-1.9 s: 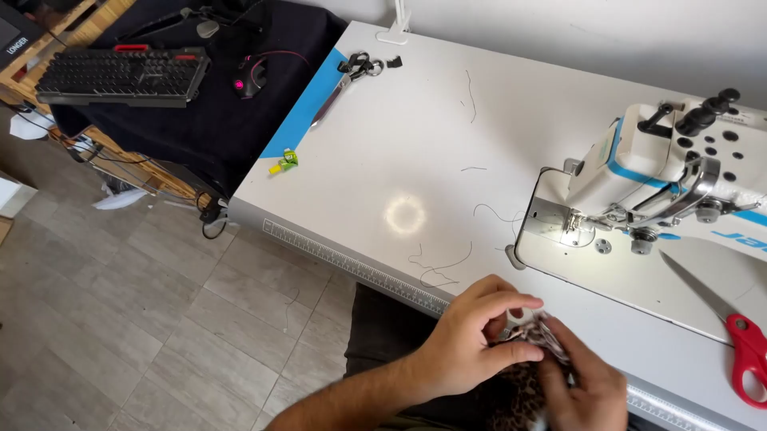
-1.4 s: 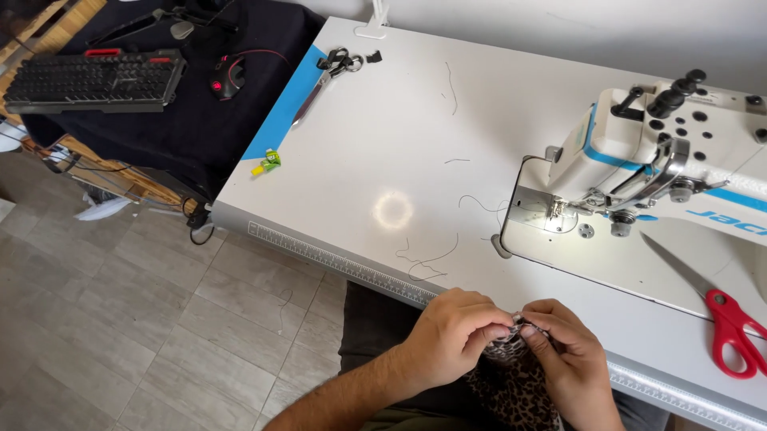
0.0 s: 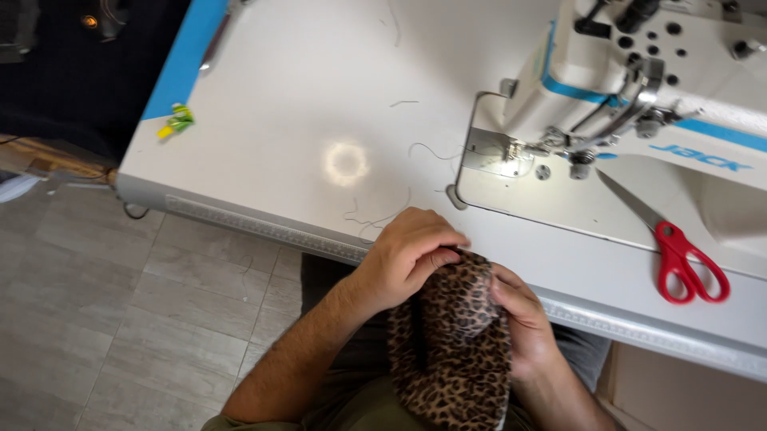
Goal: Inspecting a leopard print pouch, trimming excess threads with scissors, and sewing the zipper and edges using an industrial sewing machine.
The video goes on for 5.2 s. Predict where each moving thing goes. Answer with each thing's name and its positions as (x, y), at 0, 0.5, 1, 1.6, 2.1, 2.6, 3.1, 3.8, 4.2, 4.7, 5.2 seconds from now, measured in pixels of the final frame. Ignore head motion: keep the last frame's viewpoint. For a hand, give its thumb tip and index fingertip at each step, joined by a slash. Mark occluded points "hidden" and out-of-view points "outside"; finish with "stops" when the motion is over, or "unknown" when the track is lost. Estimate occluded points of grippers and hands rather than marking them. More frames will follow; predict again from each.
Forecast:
leopard print zipper pouch: (453, 341) (455, 291) (459, 298) (442, 290) (453, 277) (467, 283) (498, 281) (505, 266) (452, 258) (400, 233) (407, 222)
left hand: (458, 250)/(466, 243) (397, 241)/(402, 218) (441, 274)/(454, 232) (388, 253)/(391, 230) (390, 243)/(400, 217) (403, 268)/(407, 220) (404, 301)/(403, 231) (411, 293)/(407, 241) (352, 240)/(357, 214) (305, 231)/(307, 212) (319, 248)/(307, 218)
right hand: (489, 285)/(470, 263) (532, 278)/(517, 267) (507, 288)/(484, 260) (523, 249)/(514, 246) (548, 256)/(546, 243) (558, 260)/(560, 247) (592, 256)/(579, 247) (618, 263)/(606, 258) (576, 277)/(518, 228) (480, 262)/(472, 245) (474, 252)/(474, 229)

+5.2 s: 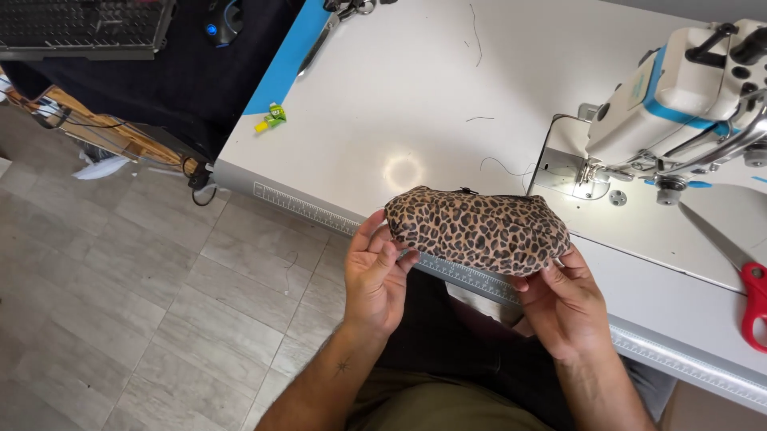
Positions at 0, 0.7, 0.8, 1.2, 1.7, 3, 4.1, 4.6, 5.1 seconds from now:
leopard print zipper pouch: (477, 230) (475, 241) (463, 244) (462, 246) (457, 232) (418, 185) (418, 185) (418, 185) (260, 273)
left hand: (392, 243)/(382, 215) (386, 244)/(379, 220) (375, 236)/(376, 209) (384, 245)/(392, 197) (374, 218)/(385, 175) (316, 148)/(323, 150) (338, 139)/(338, 129) (267, 320)/(261, 319) outside
right hand: (543, 266)/(545, 243) (551, 275)/(547, 251) (545, 275)/(531, 245) (559, 253)/(535, 243) (567, 237)/(554, 211) (530, 267)/(536, 243) unknown

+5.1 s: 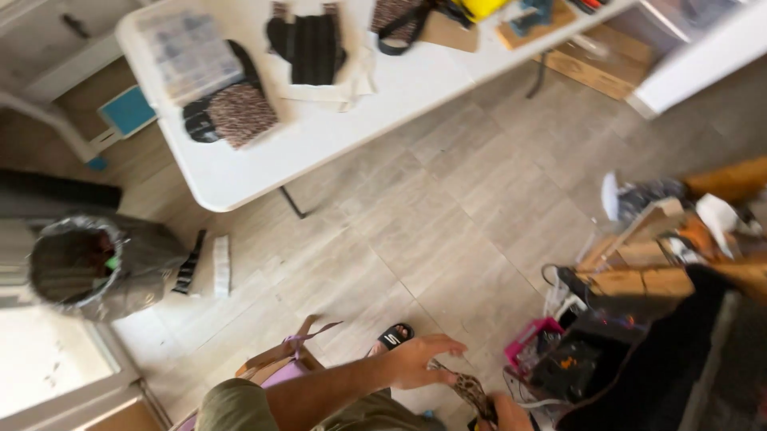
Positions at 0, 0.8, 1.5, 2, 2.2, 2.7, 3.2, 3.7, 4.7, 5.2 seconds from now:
leopard print zipper pouch: (475, 397) (474, 208) (378, 98) (368, 81) (368, 81) (369, 93) (333, 94) (373, 74) (360, 72) (369, 79)
rectangular leopard print fabric panel: (398, 17) (398, 17) (398, 17) (398, 17) (397, 6) outside outside outside stops
left hand: (453, 376)/(464, 351) (433, 175)/(438, 183) (326, 68)/(334, 72) (335, 76)/(322, 78) (347, 82)/(337, 90) (352, 92)/(331, 91) (328, 90)/(316, 93) (344, 68)/(332, 67) (347, 94)/(331, 94) (296, 88)/(266, 76)
right hand: (481, 409)/(481, 388) (523, 181)/(499, 184) (408, 54)/(400, 65) (404, 1)/outside outside outside outside (385, 43)/(380, 49) (375, 38)/(380, 36) (400, 55)/(406, 52)

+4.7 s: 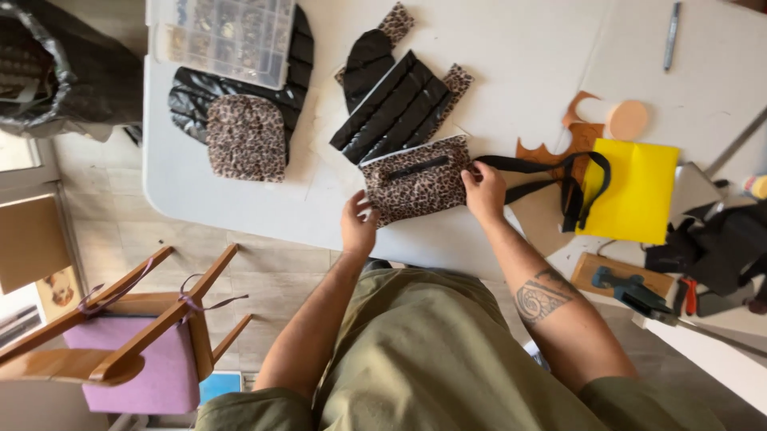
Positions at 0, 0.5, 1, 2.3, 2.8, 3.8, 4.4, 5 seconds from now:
leopard print zipper pouch: (417, 182) (416, 201) (416, 201) (324, 313) outside outside outside outside
rectangular leopard print fabric panel: (413, 153) (413, 153) (413, 153) (275, 361) outside outside outside outside
rounded leopard print fabric piece: (246, 138) (246, 138) (215, 126) (229, 203) (229, 203) hidden hidden hidden
left hand: (375, 212)/(362, 191) (317, 187)/(289, 155) (242, 166)/(219, 133) (313, 345)/(305, 355) outside outside outside outside
right hand: (463, 169)/(475, 162) (465, 216)/(478, 208) (475, 238)/(482, 230) (445, 254)/(442, 242) (312, 335)/(313, 321) outside outside outside

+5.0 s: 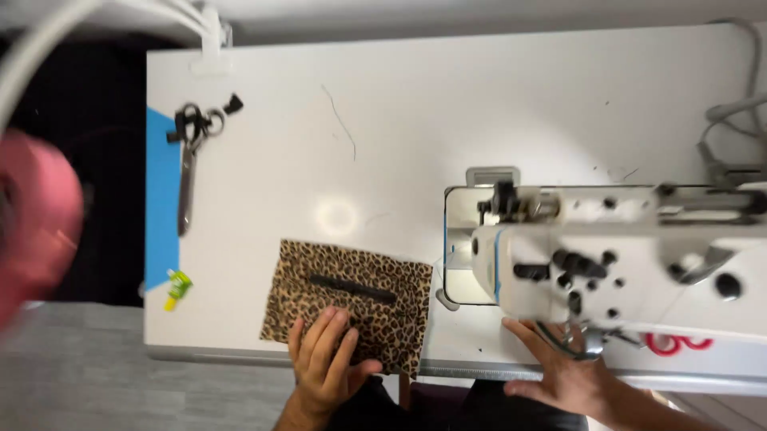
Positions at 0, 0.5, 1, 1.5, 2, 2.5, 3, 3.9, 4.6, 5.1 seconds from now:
leopard print zipper pouch: (348, 308) (351, 308) (351, 308) (351, 308) (351, 308) (351, 308) (351, 308) (362, 307) (414, 304) (393, 311)
rectangular leopard print fabric panel: (351, 299) (353, 301) (353, 301) (353, 301) (353, 301) (353, 301) (353, 301) (365, 301) (425, 300) (408, 307)
wooden chair with purple cushion: hidden hidden (452, 399) (446, 387) (438, 372) (461, 387) stops
left hand: (382, 372)/(358, 337) outside/(496, 425) (469, 393)/(475, 383) unknown
right hand: (503, 388)/(511, 324) (539, 386)/(537, 366) (513, 364)/(525, 361) (485, 361)/(517, 346) (479, 354)/(502, 342) (489, 357)/(508, 353) (485, 349)/(503, 351) (458, 336)/(441, 315) (480, 402)/(484, 389) (462, 376)/(448, 360)

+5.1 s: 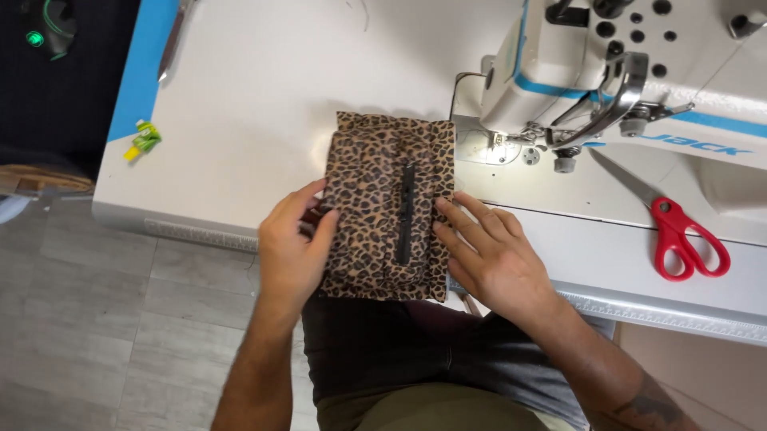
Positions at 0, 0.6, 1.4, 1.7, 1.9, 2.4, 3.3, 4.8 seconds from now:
leopard print zipper pouch: (378, 210) (377, 222) (399, 215) (394, 208) (398, 206) (401, 207) (398, 203) (392, 206)
rectangular leopard print fabric panel: (395, 201) (413, 189) (393, 190) (394, 197) (401, 198) (404, 200) (401, 196) (392, 197)
left hand: (333, 211)/(324, 183) (335, 212)/(325, 186) (361, 215)/(358, 195) (362, 210)/(358, 190) (344, 208)/(336, 186) (337, 218)/(349, 195) (338, 217)/(350, 196) (455, 189)/(453, 196)
right hand: (449, 252)/(436, 228) (449, 252)/(444, 225) (455, 247)/(456, 233) (452, 250)/(452, 229) (453, 251)/(457, 233) (449, 253)/(443, 229) (449, 261)/(452, 243) (442, 265)/(456, 245)

